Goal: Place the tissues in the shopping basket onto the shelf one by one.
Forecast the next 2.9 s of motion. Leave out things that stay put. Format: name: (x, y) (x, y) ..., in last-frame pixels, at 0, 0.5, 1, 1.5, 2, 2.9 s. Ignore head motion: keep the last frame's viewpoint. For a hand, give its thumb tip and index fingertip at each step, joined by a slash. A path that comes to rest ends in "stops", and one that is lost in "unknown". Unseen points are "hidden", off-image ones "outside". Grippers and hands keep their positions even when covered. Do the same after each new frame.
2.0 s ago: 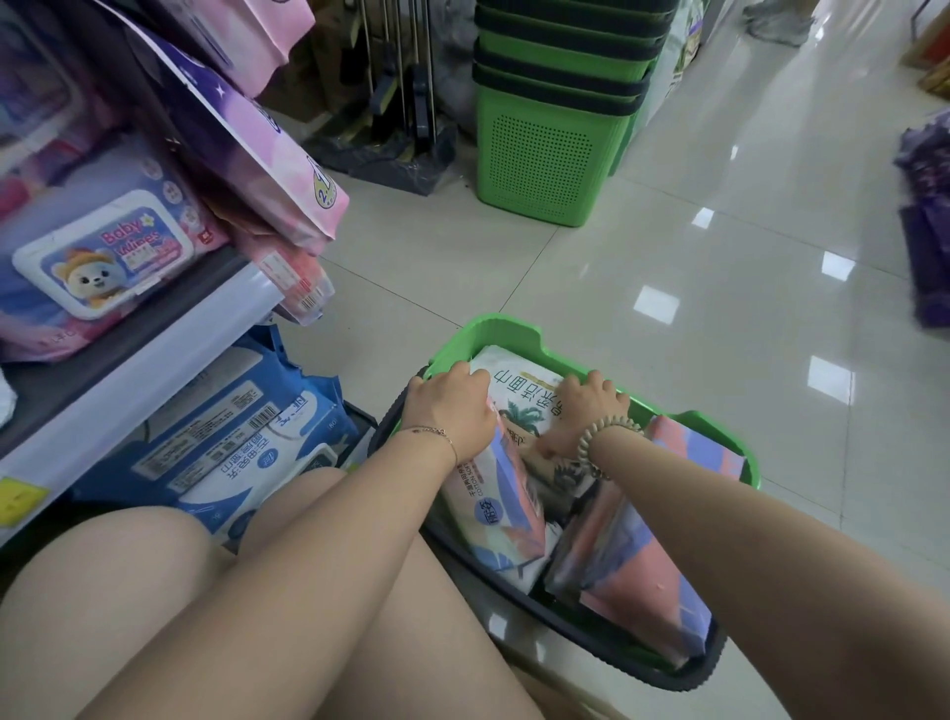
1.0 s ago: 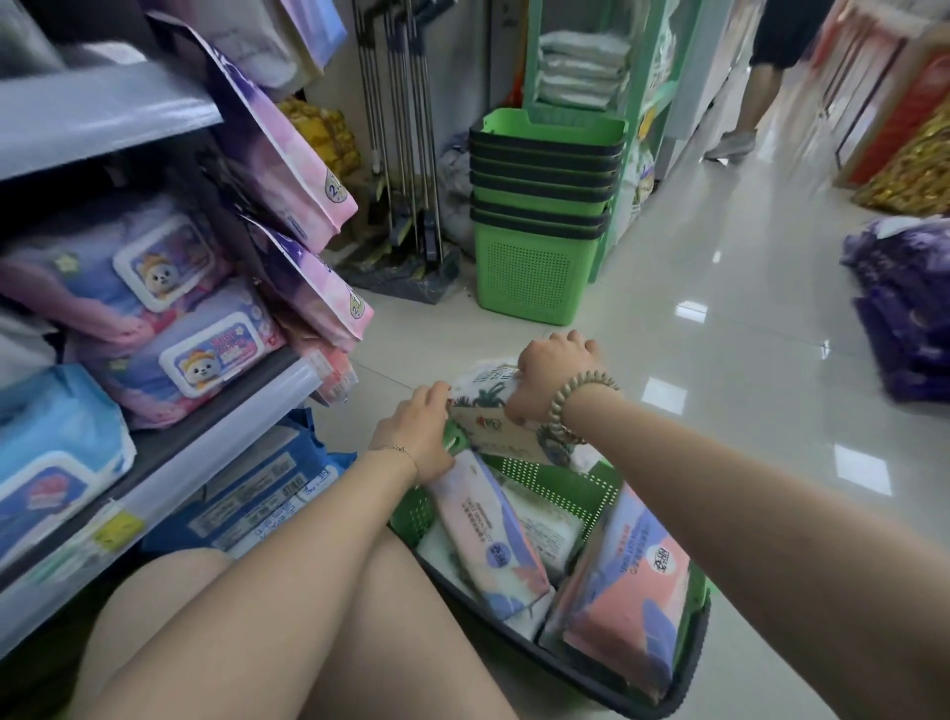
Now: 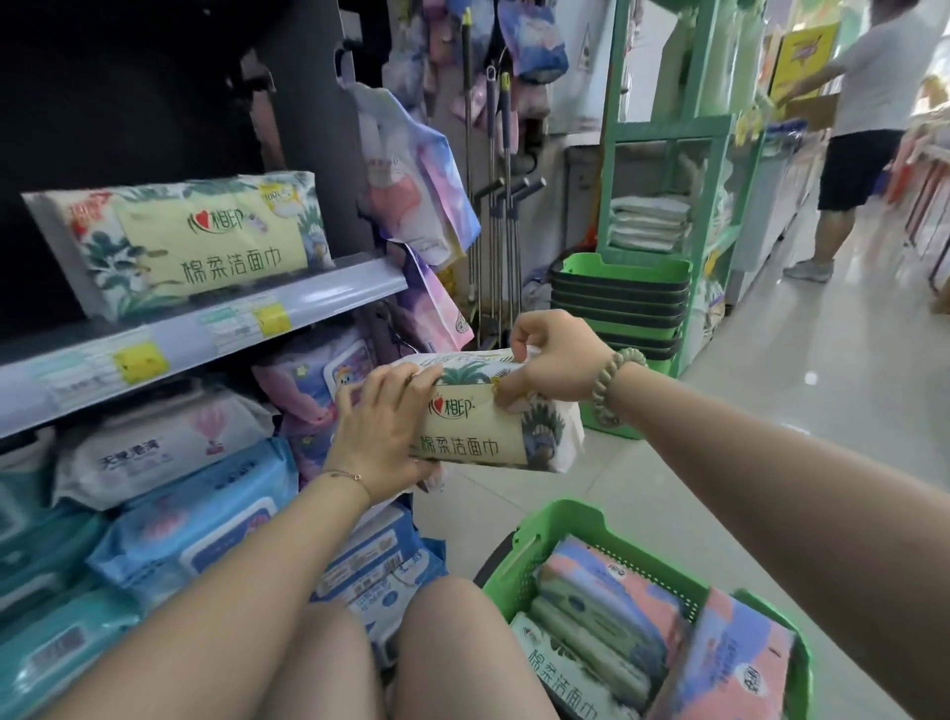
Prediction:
cream leaf-print tissue pack: (478, 413) (437, 344) (283, 259) (214, 225) (200, 220) (211, 233)
left hand: (438, 468)/(433, 371) (394, 409)/(400, 291) (275, 339)/(252, 223) (188, 318)/(179, 242) (177, 269)/(178, 226) (358, 360)/(357, 333)
right hand: (494, 396)/(522, 365) (455, 311)/(470, 290) (354, 312)/(361, 199) (291, 287)/(293, 229) (252, 268)/(263, 234) (420, 340)/(427, 321)

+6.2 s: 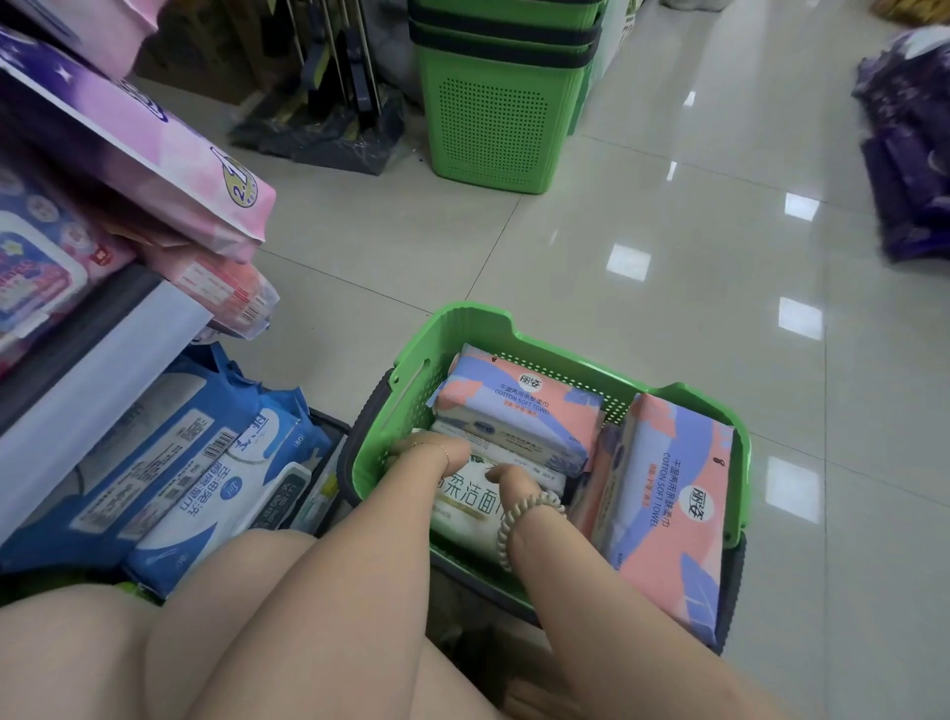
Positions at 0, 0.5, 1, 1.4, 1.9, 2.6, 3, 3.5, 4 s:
cream leaf-print tissue pack: (478, 497) (471, 484) (469, 420) (429, 267) hidden hidden hidden hidden hidden
left hand: (453, 454)/(436, 460) (464, 405)/(403, 410) (425, 322)/(327, 302) (340, 75)/(81, 43) unknown

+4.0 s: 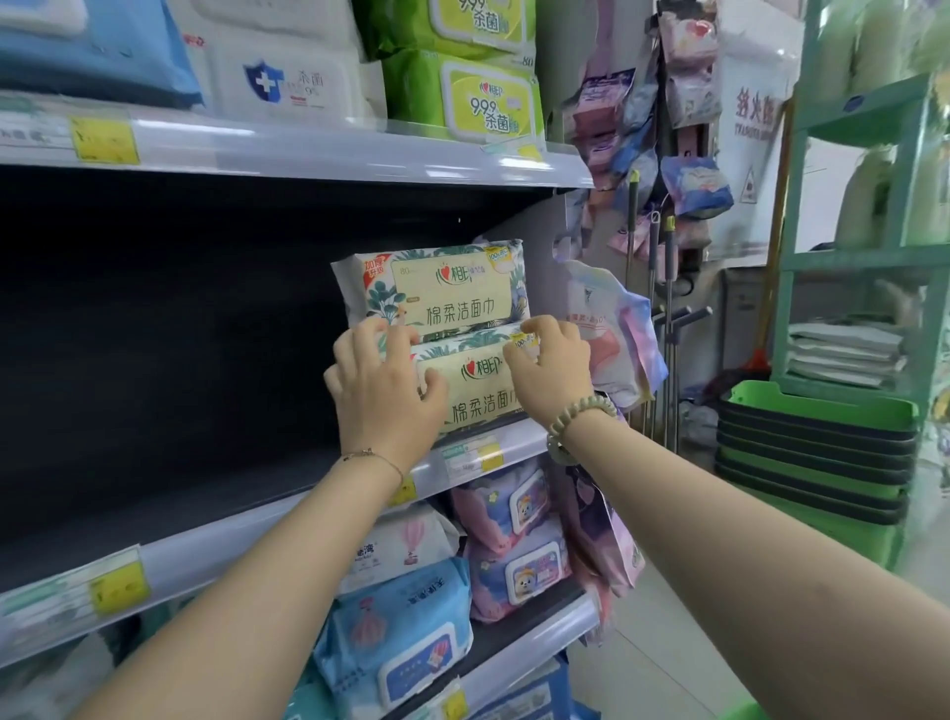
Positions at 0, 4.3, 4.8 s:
cream leaf-print tissue pack: hidden outside (815, 714)
left hand: (425, 371)/(414, 345) outside (721, 621)/(699, 627)
right hand: (512, 342)/(519, 326) outside outside

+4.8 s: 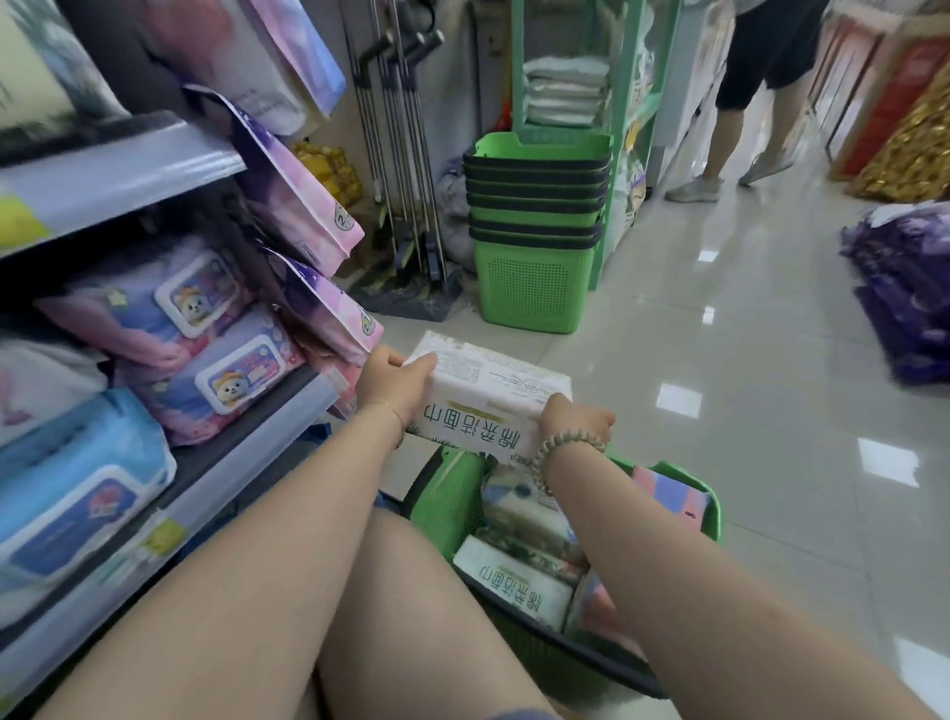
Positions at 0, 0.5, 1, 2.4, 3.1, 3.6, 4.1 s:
cream leaf-print tissue pack: (487, 398) (417, 316) (309, 214) outside outside outside outside
left hand: (429, 354)/(412, 366) (329, 311)/(321, 276) (198, 263)/(149, 220) unknown
right hand: (561, 406)/(589, 418) (494, 324)/(515, 310) (423, 199)/(447, 204) outside outside/(1, 115) outside outside

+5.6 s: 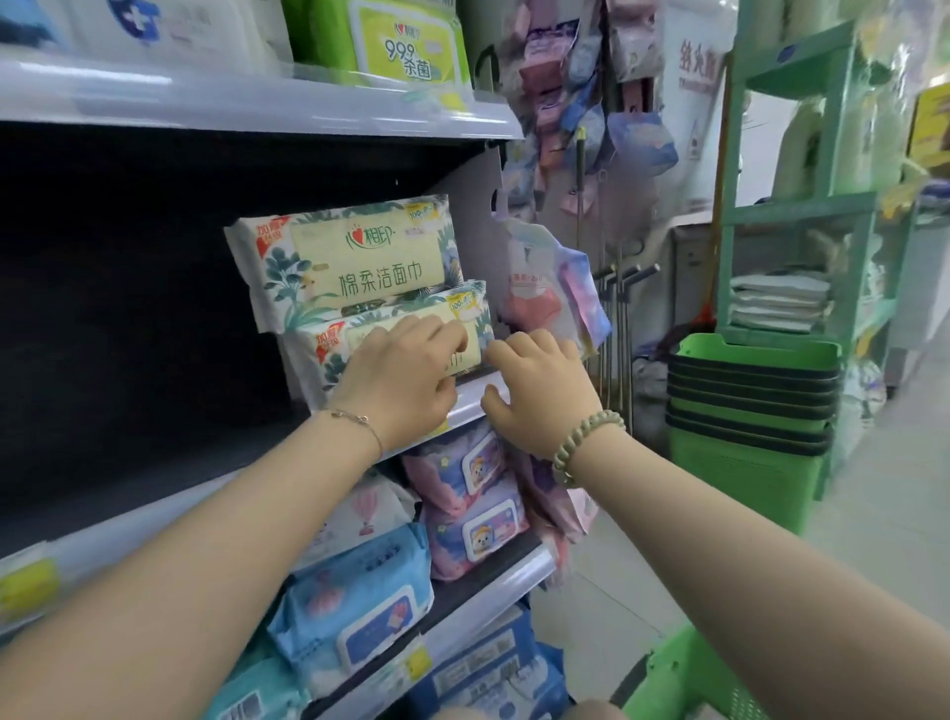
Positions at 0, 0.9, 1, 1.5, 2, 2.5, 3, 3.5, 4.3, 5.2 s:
left hand: (450, 377)/(456, 349) (642, 591)/(639, 553) (656, 616)/(654, 577) outside/(703, 683) outside outside outside outside outside (698, 716)/(701, 701)
right hand: (498, 396)/(503, 377) (663, 587)/(665, 565) (682, 609)/(683, 587) (718, 707)/(718, 681) outside outside outside outside outside outside

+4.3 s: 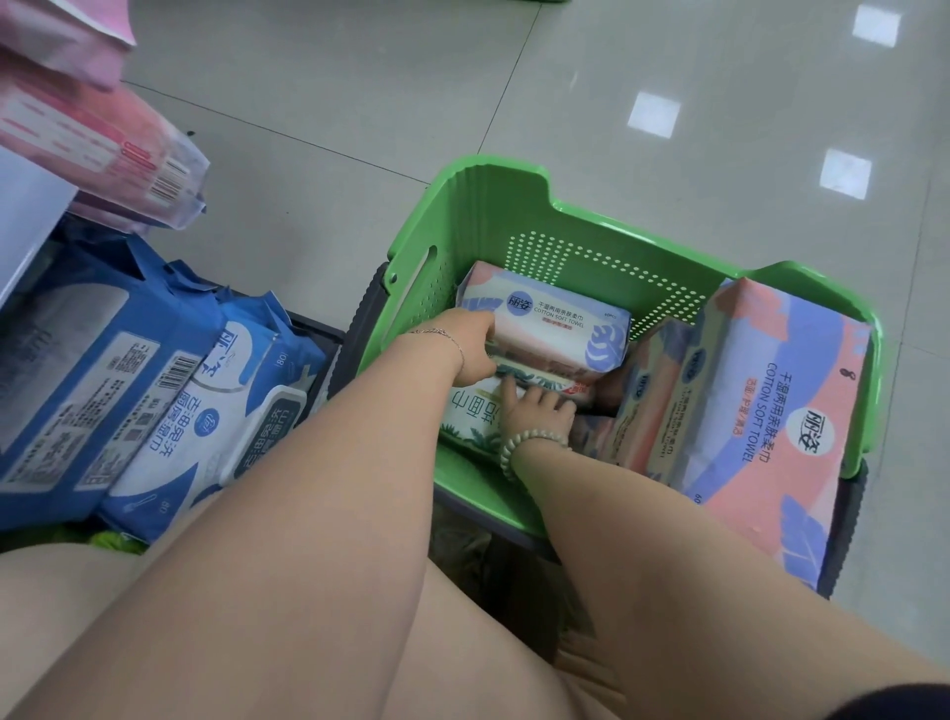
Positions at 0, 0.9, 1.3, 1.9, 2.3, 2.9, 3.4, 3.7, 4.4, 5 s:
cream leaf-print tissue pack: (497, 420) (510, 411) (565, 413) (545, 334) hidden hidden hidden hidden hidden hidden
pink and blue tissue pack: (545, 322) (571, 386) (571, 386) (571, 386) (571, 386) (571, 386) (571, 386) hidden hidden hidden
left hand: (488, 361)/(490, 333) (467, 322)/(471, 292) (442, 342)/(426, 272) (403, 459)/(311, 76) unknown
right hand: (513, 410)/(514, 373) (490, 369)/(536, 320) (497, 357)/(574, 308) (491, 99)/outside unknown

